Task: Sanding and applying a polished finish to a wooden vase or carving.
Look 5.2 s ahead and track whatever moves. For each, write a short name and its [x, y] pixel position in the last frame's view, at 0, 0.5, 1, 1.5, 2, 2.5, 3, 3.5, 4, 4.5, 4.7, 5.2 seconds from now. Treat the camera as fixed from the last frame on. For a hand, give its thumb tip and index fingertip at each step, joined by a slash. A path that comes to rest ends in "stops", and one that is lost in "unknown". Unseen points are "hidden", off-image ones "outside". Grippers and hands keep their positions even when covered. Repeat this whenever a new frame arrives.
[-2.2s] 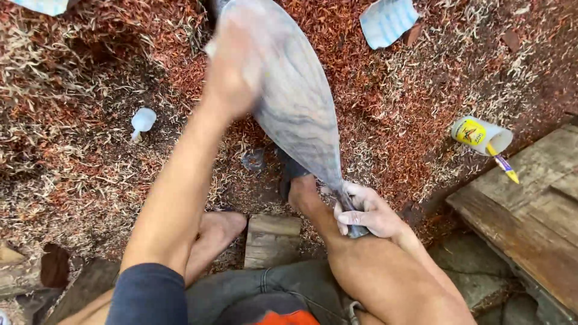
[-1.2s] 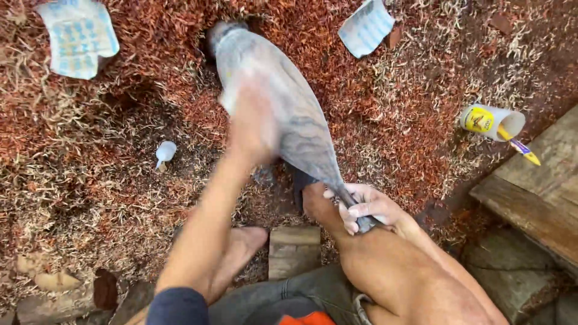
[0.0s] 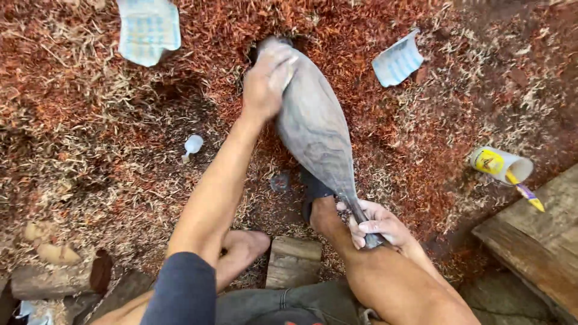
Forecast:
long-necked wooden vase: [313, 126] [312, 119] [313, 115] [304, 123] [302, 124] [312, 128] [308, 124] [303, 117] [302, 127] [301, 129] [303, 127] [295, 125]
white sandpaper piece: [282, 72] [280, 107] [311, 154] [321, 180] [303, 160] [269, 84] [262, 85] [321, 175] [325, 187] [299, 149] [279, 127] [315, 179]
left hand: [291, 85]/[290, 69] [292, 106]/[301, 86] [330, 165]/[329, 142] [326, 149]/[317, 124] [322, 173]/[336, 149] [296, 104]/[287, 77] [293, 104]/[292, 89] [339, 202]/[350, 186] [338, 199]/[355, 191] [318, 174]/[325, 159] [308, 150]/[305, 122] [340, 206]/[350, 184]
right hand: [365, 227]/[340, 207] [356, 220]/[336, 204] [366, 224]/[343, 197] [347, 239]/[348, 214] [345, 244]/[344, 220] [345, 244]/[341, 221] [351, 242]/[340, 221] [355, 235]/[346, 218] [347, 233]/[340, 223] [343, 226]/[340, 223] [343, 224]/[340, 221] [346, 224]/[342, 218]

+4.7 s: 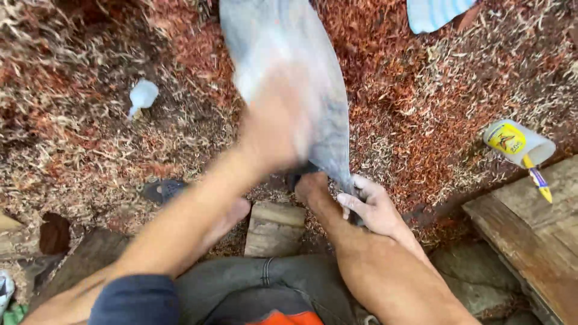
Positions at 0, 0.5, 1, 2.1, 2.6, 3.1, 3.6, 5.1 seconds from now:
long-necked wooden vase: [298, 77] [288, 73] [288, 78] [295, 75] [293, 71] [292, 67] [283, 61] [318, 102]
white sandpaper piece: [266, 77] [310, 146] [320, 136] [251, 32] [286, 91] [325, 138] [334, 127] outside
left hand: [304, 110]/[301, 71] [338, 178]/[352, 153] [342, 160]/[351, 155] [301, 69]/[286, 27] [331, 108]/[303, 62] [357, 175]/[360, 128] [344, 159]/[346, 154] outside
right hand: [339, 194]/[336, 190] [342, 194]/[338, 187] [345, 191]/[347, 170] [355, 183]/[365, 169] [359, 177]/[366, 162] [361, 178]/[365, 159] [352, 181]/[362, 161] [415, 247]/[405, 203]

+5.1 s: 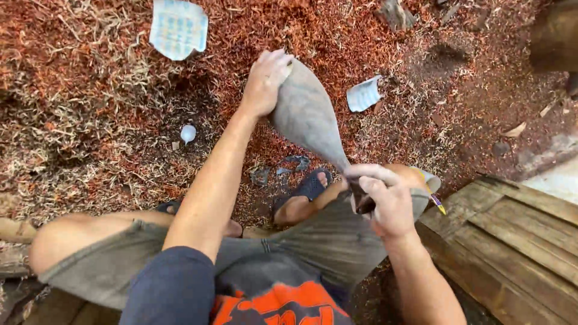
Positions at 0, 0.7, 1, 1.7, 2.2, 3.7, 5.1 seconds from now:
long-necked wooden vase: [307, 117] [286, 137] [290, 147] [290, 140] [299, 138] [280, 144] [285, 155]
white sandpaper piece: [282, 65] [303, 168] [344, 223] [338, 230] [303, 161] [284, 159] [303, 195]
left hand: [286, 67]/[289, 57] [319, 189]/[325, 172] [331, 200]/[322, 168] [324, 249]/[340, 238] [325, 190]/[331, 172] [317, 205]/[313, 187] [315, 196]/[307, 151]
right hand: [363, 184]/[355, 164] [359, 222]/[366, 200] [372, 186]/[372, 169] [375, 206]/[373, 198] [386, 217]/[388, 209] [319, 277]/[331, 269] [365, 259]/[409, 250]

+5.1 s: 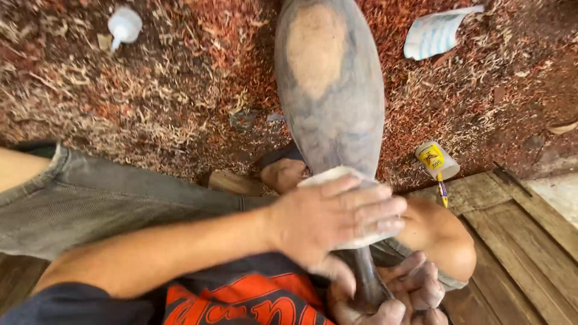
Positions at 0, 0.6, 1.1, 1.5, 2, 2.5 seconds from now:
long-necked wooden vase: [331, 104] [340, 103] [360, 122] [353, 112] [352, 101] [362, 124]
white sandpaper piece: [348, 199] [368, 208] [347, 86] [338, 109] [383, 223] [321, 50]
left hand: [367, 208]/[383, 129] [388, 238]/[384, 145] [389, 228]/[391, 150] [377, 237]/[403, 165] [377, 296]/[426, 222] [346, 95]/[327, 56]
right hand: [381, 282]/[445, 305] [432, 284]/[475, 283] [448, 310]/[492, 296] [389, 292]/[447, 298] [445, 285]/[495, 283] [440, 313]/[469, 299]

